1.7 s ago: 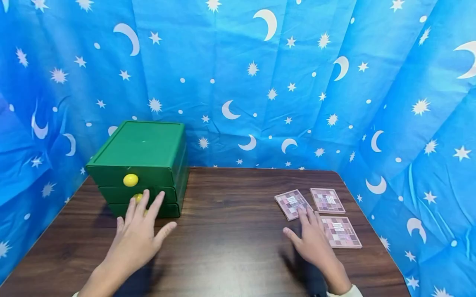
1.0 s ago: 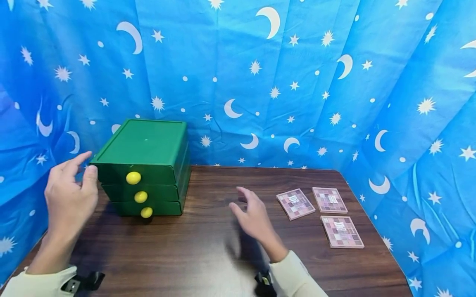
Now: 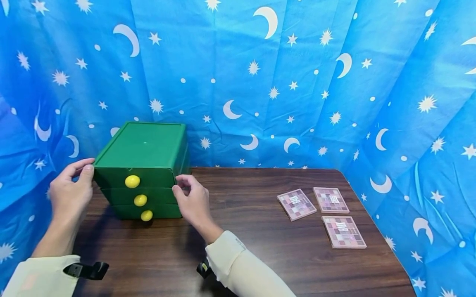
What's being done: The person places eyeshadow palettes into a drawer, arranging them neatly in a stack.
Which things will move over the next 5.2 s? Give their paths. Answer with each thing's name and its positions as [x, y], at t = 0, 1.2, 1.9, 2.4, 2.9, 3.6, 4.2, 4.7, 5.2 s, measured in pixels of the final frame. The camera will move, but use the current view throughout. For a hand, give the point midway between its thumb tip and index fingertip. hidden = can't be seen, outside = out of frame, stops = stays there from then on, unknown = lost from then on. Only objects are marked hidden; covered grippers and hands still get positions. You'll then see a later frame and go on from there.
green three-drawer cabinet: [144, 160] [155, 162] [179, 164] [200, 165] [227, 164] [228, 160] stops
green drawer with yellow knob: [134, 177] [147, 180] [176, 182] [200, 182] [229, 180] [233, 179] [234, 179] [233, 183] [233, 195]
left hand: [85, 161] [97, 163] [127, 167] [154, 166] [185, 165] [190, 165] stops
right hand: [166, 180] [177, 179] [203, 181] [225, 180] [251, 180] [251, 183] [222, 182] [222, 188] [223, 211]

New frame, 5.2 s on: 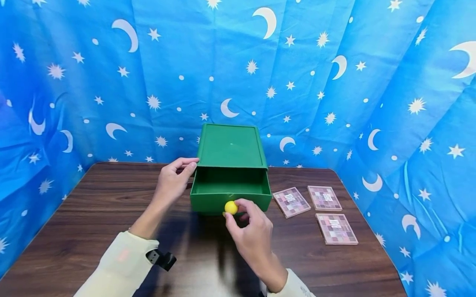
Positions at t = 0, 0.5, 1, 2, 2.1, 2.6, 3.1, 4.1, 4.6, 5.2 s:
green drawer with yellow knob: [231, 191] [230, 200] stops
pink eyeshadow palette: [336, 229] [336, 229] [336, 229] [336, 229] [335, 228] [334, 228] [319, 203] [247, 189] [241, 207] [241, 207]
right hand: [221, 207] [220, 228] [230, 226] [315, 222] [316, 225] [320, 223] [302, 202] [237, 195] [258, 178] [277, 188]

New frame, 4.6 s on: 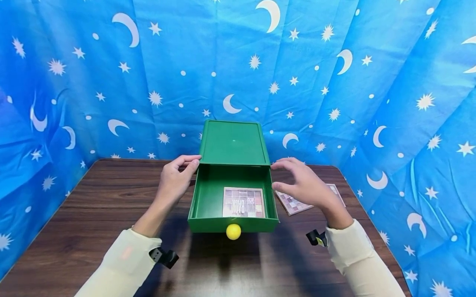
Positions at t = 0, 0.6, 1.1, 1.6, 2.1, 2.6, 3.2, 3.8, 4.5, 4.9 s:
pink eyeshadow palette: [295, 201] [295, 201] [293, 199] [293, 199] [292, 176] [285, 169] [247, 190] [245, 202] stops
right hand: [261, 176] [279, 186] [280, 194] [279, 195] [280, 173] [273, 167] [237, 193] [265, 174] [303, 184] [311, 192]

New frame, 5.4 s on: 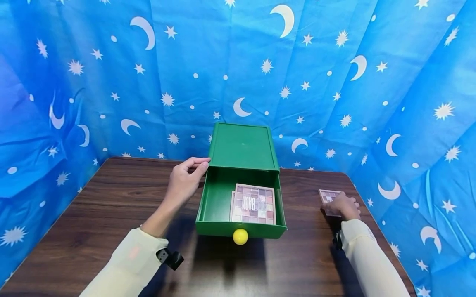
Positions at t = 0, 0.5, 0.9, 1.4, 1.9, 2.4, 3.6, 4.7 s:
green drawer with yellow knob: [241, 204] [241, 204] [241, 204] [241, 204] [241, 204] [241, 204] [241, 203] [243, 183]
pink eyeshadow palette: [335, 203] [333, 199] [321, 183] [289, 181] [257, 197] [252, 203] [252, 203] hidden
right hand: [321, 200] [320, 196] [309, 182] [279, 182] [251, 192] [264, 195] [233, 234] [233, 189]

